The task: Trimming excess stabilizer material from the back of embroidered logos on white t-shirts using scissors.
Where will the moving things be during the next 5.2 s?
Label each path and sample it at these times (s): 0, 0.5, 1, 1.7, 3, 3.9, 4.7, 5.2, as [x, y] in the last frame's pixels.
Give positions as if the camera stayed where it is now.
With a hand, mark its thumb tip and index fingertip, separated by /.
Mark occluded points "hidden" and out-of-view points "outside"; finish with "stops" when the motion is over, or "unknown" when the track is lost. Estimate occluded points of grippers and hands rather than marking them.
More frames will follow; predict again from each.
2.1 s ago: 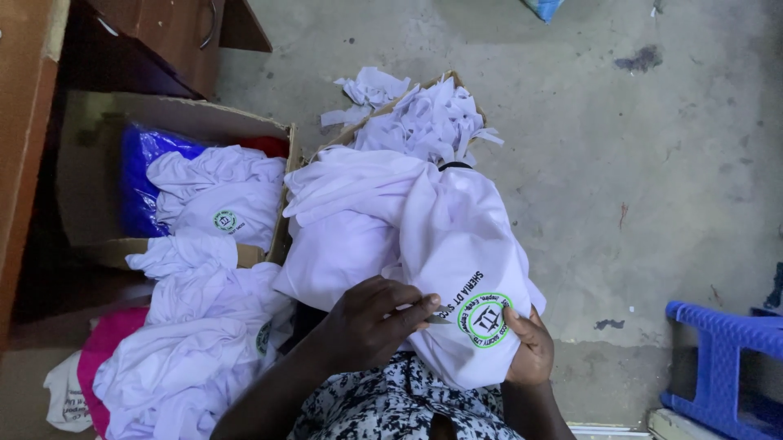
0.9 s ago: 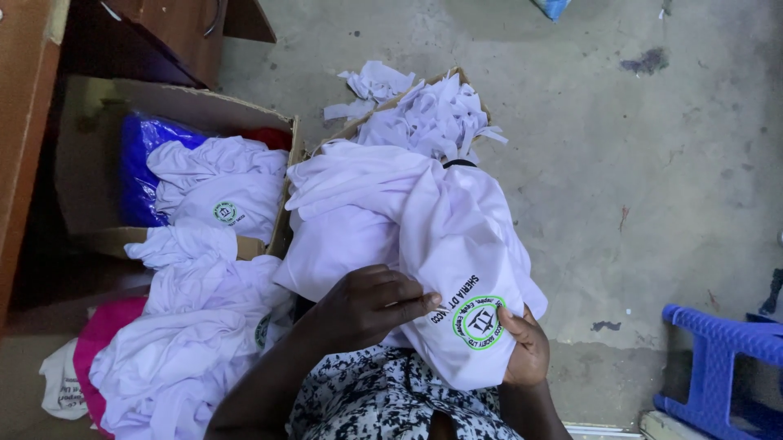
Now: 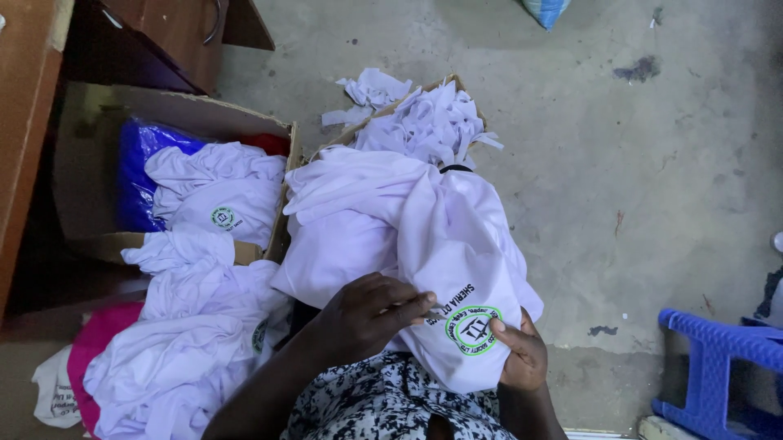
white t-shirt with green embroidered logo: [455, 276] [455, 275] [454, 277] [448, 264] [451, 259] [460, 270] stops
pink thread snips: [428, 309] [425, 305] [425, 307] hidden [385, 274] [441, 305] stops
left hand: [419, 314]/[432, 301] [431, 312]/[434, 288] [433, 314]/[436, 291] [439, 431]/[467, 428] [415, 278]/[406, 258] [440, 312]/[445, 288] [439, 311]/[447, 285] [437, 302]/[447, 284]
right hand: [493, 324]/[483, 286] [494, 328]/[486, 290] [495, 331]/[488, 297] [488, 306]/[480, 288] [492, 291]/[468, 269] [475, 311]/[469, 291] stops

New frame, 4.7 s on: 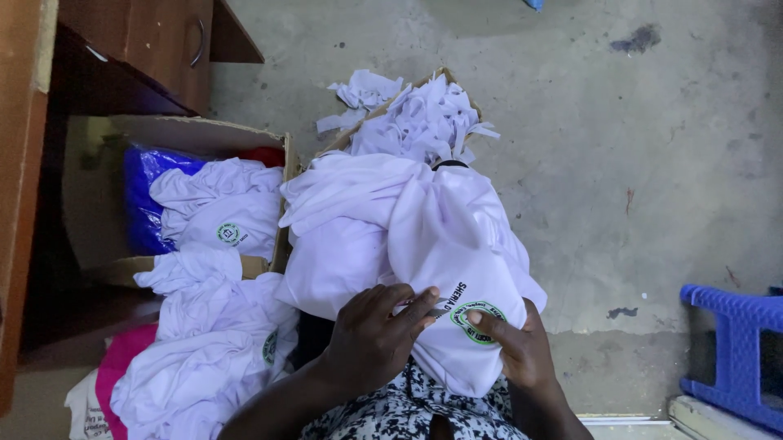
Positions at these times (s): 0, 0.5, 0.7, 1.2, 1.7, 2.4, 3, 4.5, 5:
pink thread snips: [432, 309] [429, 306] [429, 308] [433, 307] [430, 302] [430, 300] [428, 301] [428, 301] [352, 297]
left hand: [431, 316]/[435, 290] [427, 308]/[434, 290] [430, 313]/[433, 290] [428, 308]/[435, 289] [426, 309]/[430, 285] [426, 308]/[431, 283] [426, 307]/[433, 283] [427, 303]/[432, 285] [357, 296]/[352, 275]
right hand: [469, 316]/[464, 297] [467, 316]/[461, 292] [467, 315]/[462, 292] [458, 318]/[453, 298] [456, 319]/[453, 296] [457, 318]/[453, 297] [458, 319]/[455, 291] [455, 321]/[452, 295] [470, 309]/[493, 282]

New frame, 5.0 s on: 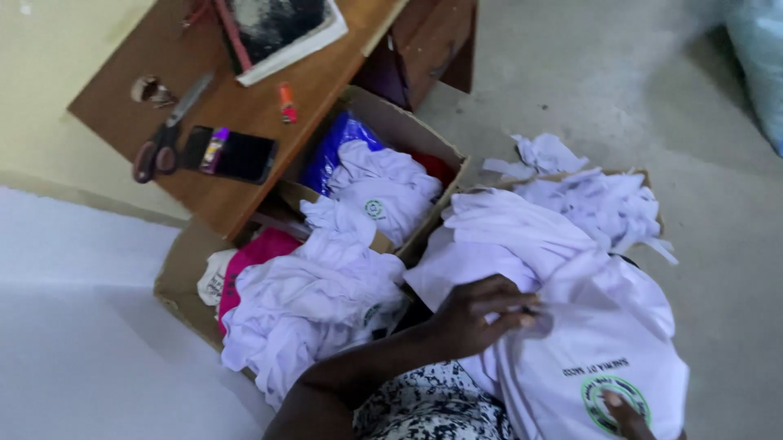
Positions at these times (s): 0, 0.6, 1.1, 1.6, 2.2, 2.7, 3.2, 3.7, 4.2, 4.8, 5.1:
white t-shirt with green embroidered logo: [587, 336] [591, 330] [599, 341] [598, 347] [605, 338] [605, 340] [608, 342] [608, 342] [612, 343] [597, 344] [597, 346]
pink thread snips: [519, 309] [263, 132] hidden hidden hidden hidden hidden hidden hidden hidden hidden
purple lighter: [214, 149] [284, 162] [337, 171] [554, 260] [591, 349] [602, 347] [605, 345] [612, 352] [617, 370] [635, 390] [647, 392]
left hand: [522, 312]/[531, 292] [258, 123]/[254, 129] [351, 185]/[355, 171] [541, 268]/[539, 262] [576, 337]/[557, 370] [583, 337]/[569, 368] [586, 334]/[569, 363] [592, 350]/[576, 372] [601, 370]/[569, 385] [617, 394]/[582, 408] [625, 393]/[587, 407]
right hand: [602, 394]/[631, 387] [619, 390]/[624, 371] [632, 381]/[613, 347] [645, 398]/[631, 361] [644, 394]/[622, 362] [644, 396]/[624, 362] [648, 401]/[634, 363] [674, 411]/[646, 371] [687, 417]/[653, 371] [675, 429]/[642, 387] [666, 437]/[639, 388]

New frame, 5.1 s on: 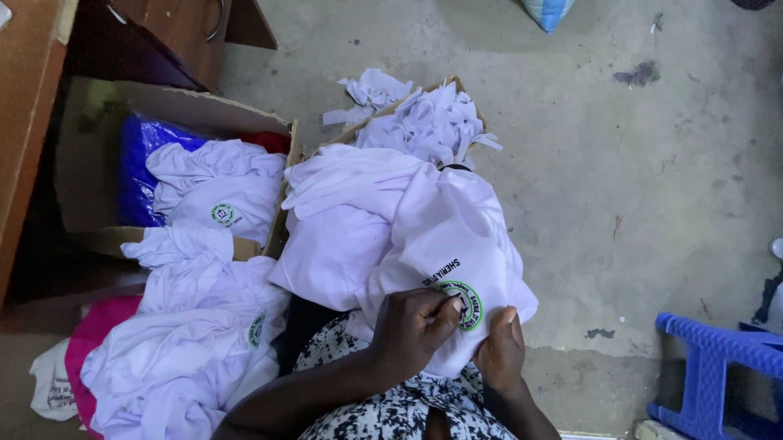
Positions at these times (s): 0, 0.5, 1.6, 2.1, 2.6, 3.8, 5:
white t-shirt with green embroidered logo: [445, 259] [442, 262] [424, 253] [414, 260] [427, 270] [432, 250] [402, 229]
purple lighter: [456, 302] hidden hidden hidden hidden hidden outside
left hand: [458, 301]/[438, 328] [440, 281]/[426, 312] outside [394, 281]/[409, 255] [436, 336]/[431, 297] [389, 222]/[399, 199] [330, 247]/[336, 231]
right hand: [512, 308]/[489, 276] [499, 322]/[460, 279] [492, 274]/[487, 266] [440, 291]/[455, 234] [431, 250]/[429, 235] [514, 282]/[515, 261] [414, 293]/[418, 287]

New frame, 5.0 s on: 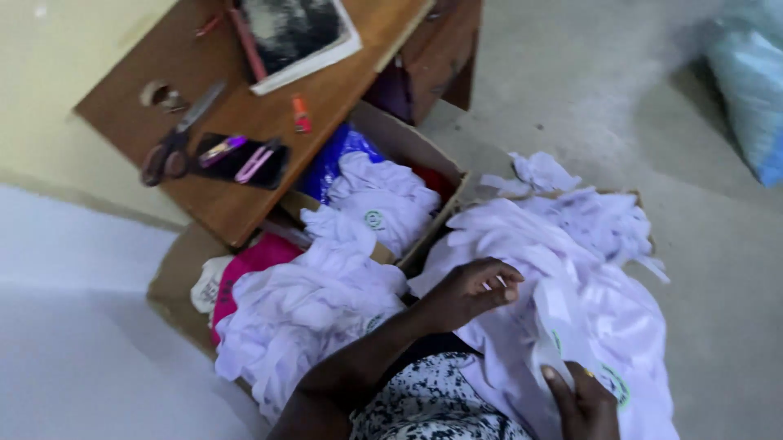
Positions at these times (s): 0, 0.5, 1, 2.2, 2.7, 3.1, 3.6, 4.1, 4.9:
white t-shirt with green embroidered logo: [557, 306] [541, 293] [548, 316] [565, 306] [591, 289] [574, 288] [559, 292] [555, 293] [545, 292]
large black-handled scissors: [180, 132] [191, 126] [182, 142] [574, 250] [543, 303] [523, 338] [502, 376] [508, 377] [536, 368]
left hand: [509, 287]/[513, 277] [186, 149]/[180, 150] [186, 170]/[152, 179] [557, 294]/[539, 260] unknown
right hand: [545, 370]/[548, 367] [521, 391]/[518, 362] [496, 382]/[505, 374] [529, 376]/[528, 382] [639, 343]/[626, 341] [598, 357]/[589, 340] [578, 377]/[568, 371] [564, 385]/[565, 409] [541, 390]/outside

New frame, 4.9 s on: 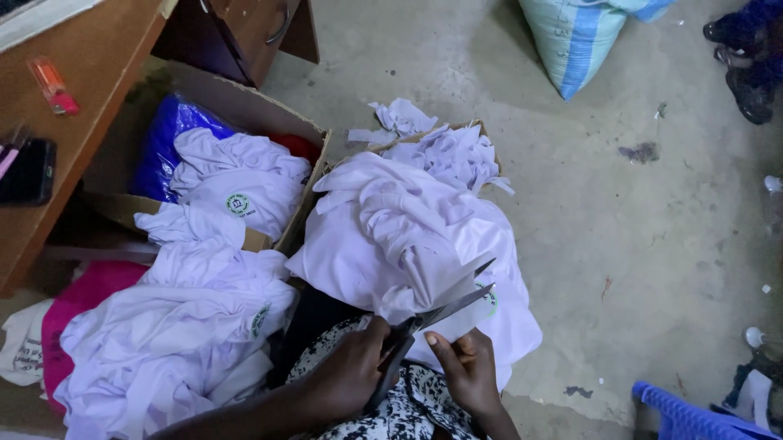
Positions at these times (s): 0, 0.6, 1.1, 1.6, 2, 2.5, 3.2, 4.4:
white t-shirt with green embroidered logo: [414, 242] [424, 250] [444, 257] [438, 253] [432, 251] [425, 249] [433, 254] [439, 253]
large black-handled scissors: [414, 324] [390, 343] [398, 342] [407, 345] [416, 347] [415, 341] [391, 330] [416, 347]
left hand: [396, 374]/[394, 346] [324, 331]/[345, 320] [365, 370]/[370, 356] [368, 383]/[374, 355] [380, 380]/[386, 348] [387, 378]/[384, 363] [349, 348]/[359, 319] [374, 385]/[380, 353]
right hand: [429, 334]/[471, 366] [480, 330]/[452, 300] [497, 326]/[507, 294] [473, 339]/[481, 304] [466, 346]/[464, 322] [452, 345]/[454, 319] [498, 321]/[489, 309] [502, 346]/[489, 344]

